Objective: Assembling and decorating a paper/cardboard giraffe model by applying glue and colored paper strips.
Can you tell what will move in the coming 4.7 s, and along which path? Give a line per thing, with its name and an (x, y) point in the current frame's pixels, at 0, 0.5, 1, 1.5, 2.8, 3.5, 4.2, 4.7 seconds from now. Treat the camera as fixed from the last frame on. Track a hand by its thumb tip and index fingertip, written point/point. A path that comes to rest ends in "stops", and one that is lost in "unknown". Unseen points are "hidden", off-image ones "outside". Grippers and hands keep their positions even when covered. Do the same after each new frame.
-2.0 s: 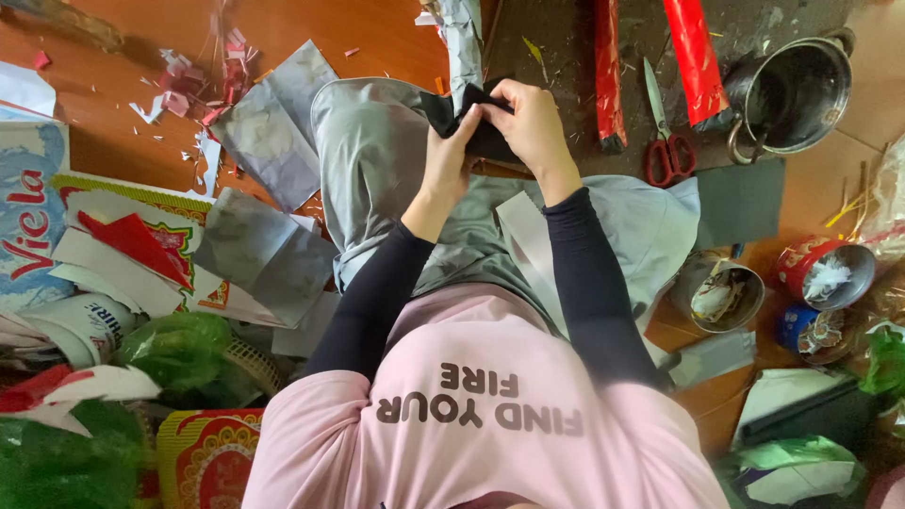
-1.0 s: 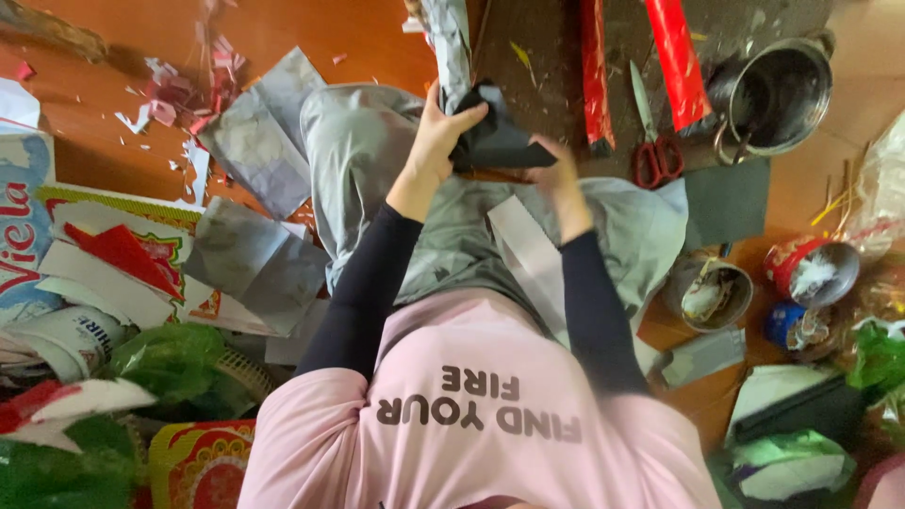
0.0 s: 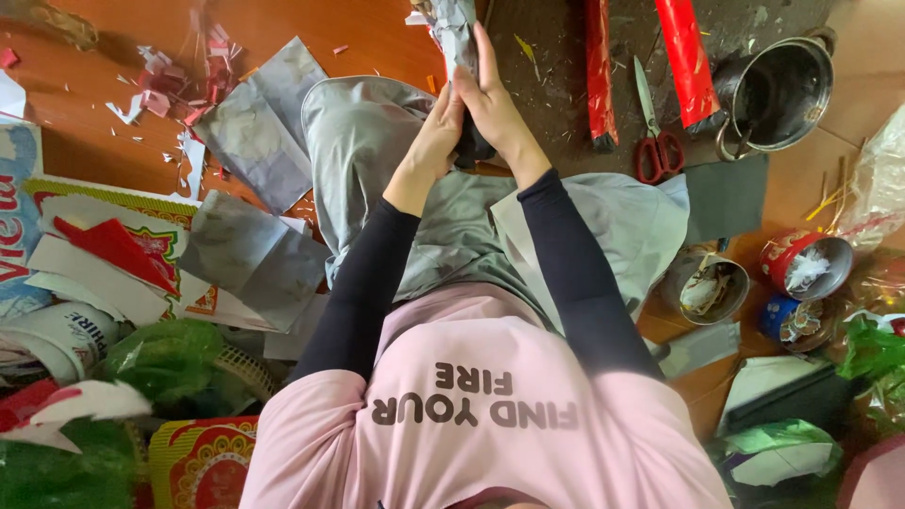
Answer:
paper-covered woven giraffe model: (455, 25) (433, 18) (468, 17) outside outside outside outside outside
black paper piece: (472, 141) (461, 144) (460, 125) (442, 133) (443, 159) (466, 153) (473, 154) (480, 154)
red paper strip with white back: (518, 247) (518, 247) (538, 270) (587, 261) (716, 184) (525, 184) (537, 147) (539, 131)
left hand: (458, 89)/(470, 74) (440, 90)/(460, 74) (483, 107)/(474, 89) (461, 116)/(460, 105) (460, 120)/(443, 92) (463, 64)/(487, 92) (451, 116)/(452, 110) (442, 116)/(451, 110)
right hand: (459, 69)/(479, 22) (410, 51)/outside (527, 239)/(551, 215) (571, 234)/(574, 221) (731, 159)/(718, 128) (463, 148)/(450, 116) (510, 159)/(477, 178) (519, 128)/(499, 156)

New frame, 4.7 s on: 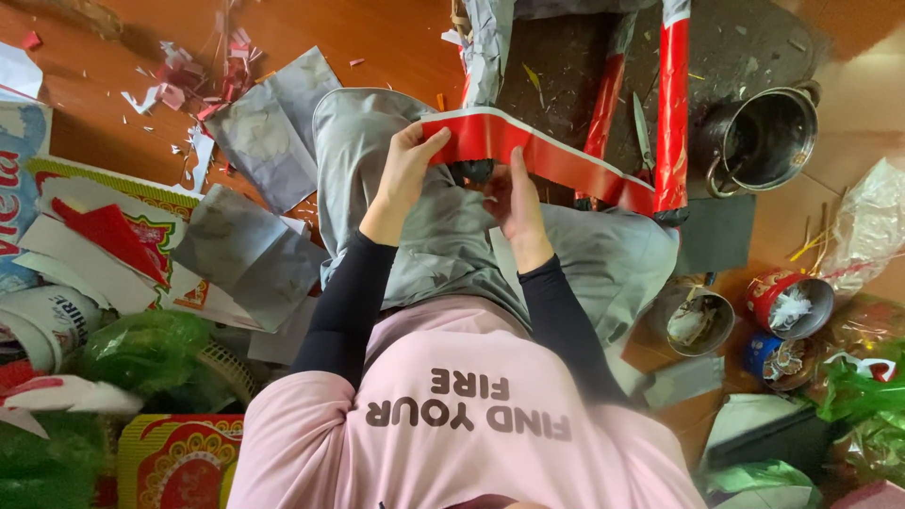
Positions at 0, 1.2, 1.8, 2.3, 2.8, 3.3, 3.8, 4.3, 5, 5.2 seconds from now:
paper-covered woven giraffe model: (552, 9) outside outside outside outside outside outside outside outside outside
red paper strip with white back: (537, 153) (555, 138) (550, 168) (565, 189) (546, 166) (497, 21) (501, 81) (545, 146) (534, 154) (418, 89)
left hand: (444, 128)/(452, 124) (495, 160)/(462, 121) (489, 153)/(480, 122) (461, 131)/(479, 131) (455, 143)/(418, 98) (539, 102)/(550, 52) (495, 140)/(473, 103) (491, 144)/(468, 113) (482, 137)/(436, 77) (408, 68)/(363, 17)
right hand: (516, 149)/(494, 174) (526, 155)/(518, 155) (479, 139)/(499, 108) (467, 117)/(459, 116) (465, 124)/(462, 117) (475, 136)/(491, 118) (517, 118)/(514, 113) (581, 162)/(562, 176) (466, 98)/(452, 104) (470, 98)/(466, 94)

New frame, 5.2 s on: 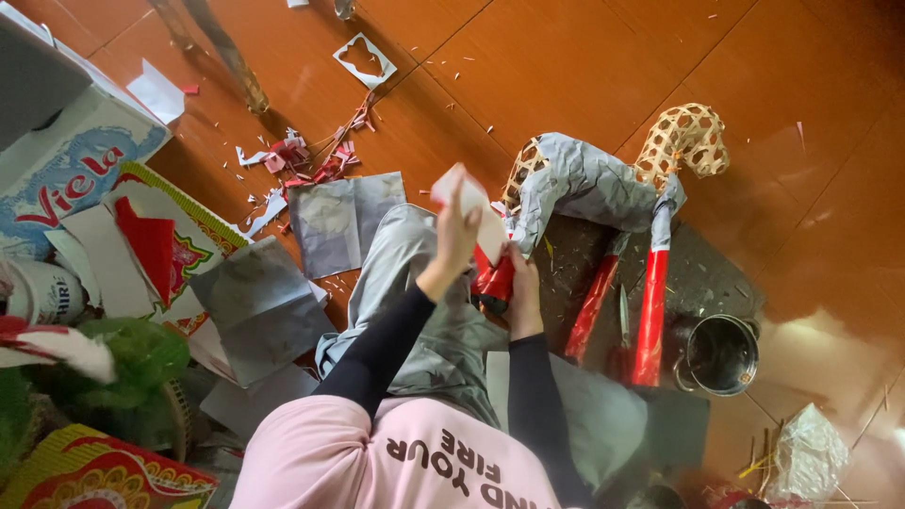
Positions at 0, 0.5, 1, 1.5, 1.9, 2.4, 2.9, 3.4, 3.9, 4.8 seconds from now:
paper-covered woven giraffe model: (594, 187) (613, 175) (592, 166) (596, 204) (600, 198) (610, 191) (620, 196) (587, 182) (576, 176) (569, 175)
red paper strip with white back: (478, 226) (593, 230) (572, 267) (516, 261) (517, 249) (518, 249) (565, 170) (579, 260) (564, 258) (485, 215)
left hand: (479, 210)/(462, 171) (551, 264)/(565, 221) (527, 263)/(505, 216) (526, 277)/(516, 229) (533, 260)/(521, 230) (531, 278)/(516, 230) (565, 200)/(579, 170) (533, 243)/(525, 225) (532, 246)/(507, 211) (515, 237)/(489, 186)
right hand: (513, 244)/(509, 241) (556, 259)/(555, 246) (612, 308)/(585, 303) (527, 226)/(511, 248) (547, 222)/(518, 227) (540, 218)/(517, 220) (545, 228)/(543, 228) (548, 244)/(549, 237) (579, 277)/(582, 269) (520, 212)/(495, 202)

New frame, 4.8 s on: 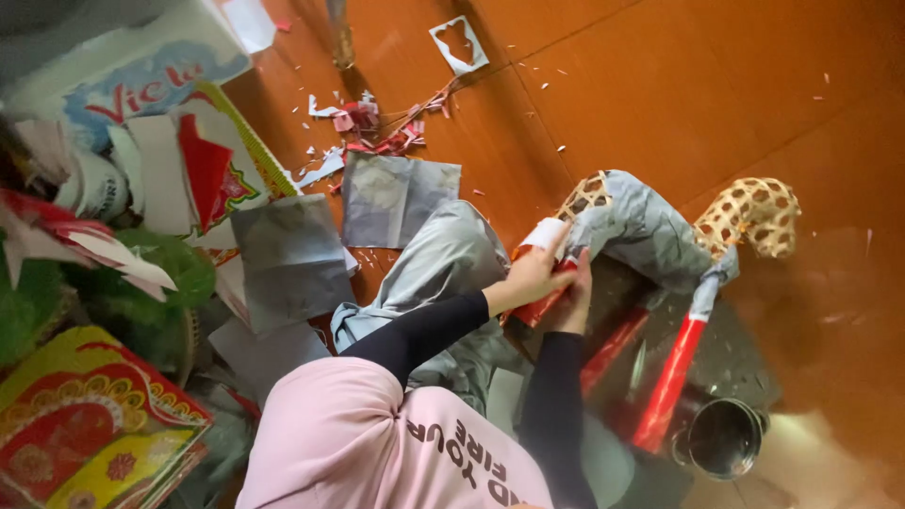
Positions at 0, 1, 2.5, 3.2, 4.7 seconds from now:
paper-covered woven giraffe model: (651, 238) (661, 230) (686, 247) (687, 245) (673, 239)
black paper piece: hidden (514, 318) (533, 337) (537, 345) (532, 336)
red paper strip with white back: (552, 247) (598, 257) (627, 290) (589, 276) (568, 285)
left hand: (574, 278)/(566, 220) (587, 239)/(589, 261) (609, 291)/(604, 291) (599, 299)/(593, 302) (594, 230)/(599, 239)
right hand: (589, 257)/(565, 238) (599, 288)/(593, 283) (638, 303)/(635, 300) (617, 251)/(599, 250) (558, 284)/(585, 272)

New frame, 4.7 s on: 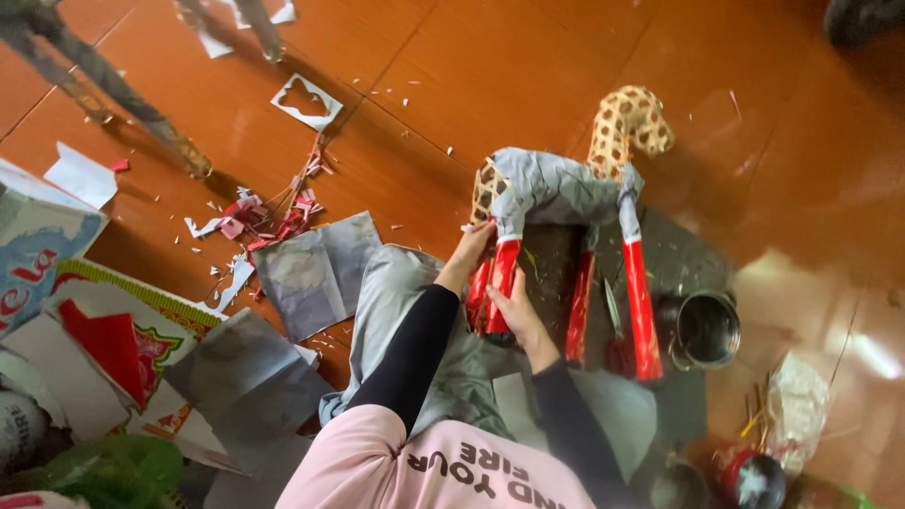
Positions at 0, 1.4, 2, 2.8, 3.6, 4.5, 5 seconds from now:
paper-covered woven giraffe model: (559, 191) (473, 52) (428, 87) (409, 41) (398, 86) stops
black paper piece: (499, 338) (487, 278) (461, 275) (449, 248) (440, 255) stops
red paper strip with white back: (503, 276) (498, 203) (464, 205) (449, 188) (438, 193) stops
red paper strip with white back: (515, 407) (515, 407) (515, 407) (515, 407) (510, 390) (541, 329) (569, 200)
left hand: (495, 218)/(504, 223) (413, 207)/(381, 163) (391, 233)/(359, 187) (356, 244)/(357, 243) (491, 331)/(495, 304) (461, 281)/(456, 280) (490, 273)/(493, 280)
right hand: (489, 285)/(506, 259) (490, 246)/(499, 202) (452, 251)/(465, 211) (533, 357)/(543, 331) (508, 377)/(507, 366) (597, 350)/(600, 308) (637, 156)/(654, 128)

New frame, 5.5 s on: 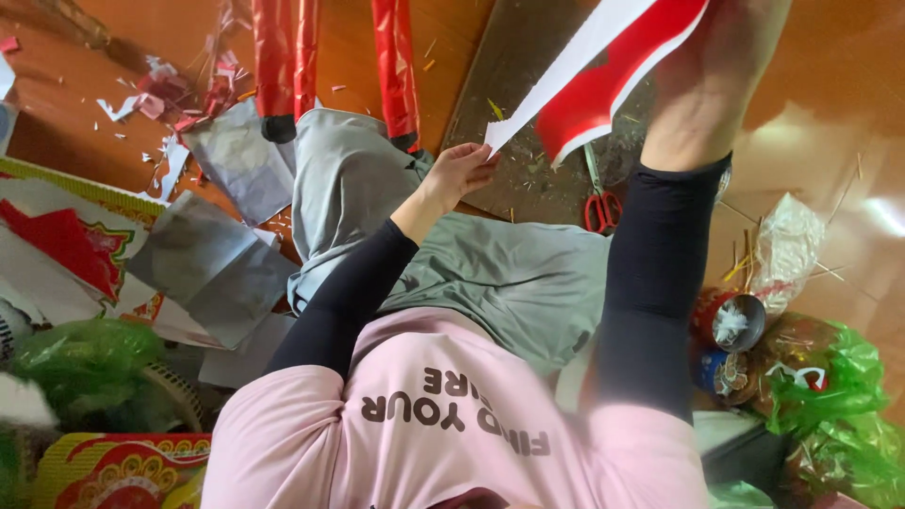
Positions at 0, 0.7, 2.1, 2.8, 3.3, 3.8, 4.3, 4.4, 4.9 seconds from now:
red paper strip with white back: (608, 49) (483, 223) (484, 230) (599, 138) (528, 142) (525, 148) (529, 136) (529, 135) (505, 124)
thin glue brush: hidden hidden hidden hidden (680, 212) (659, 210) (544, 141) (548, 116) (488, 185)
left hand: (483, 145)/(488, 151) (493, 195)/(494, 179) (481, 173)/(495, 206) (493, 202)/(501, 177) (463, 182)/(463, 172) (458, 178)/(454, 172) (478, 193)/(470, 173) (477, 195)/(471, 178) (467, 181)/(469, 179)

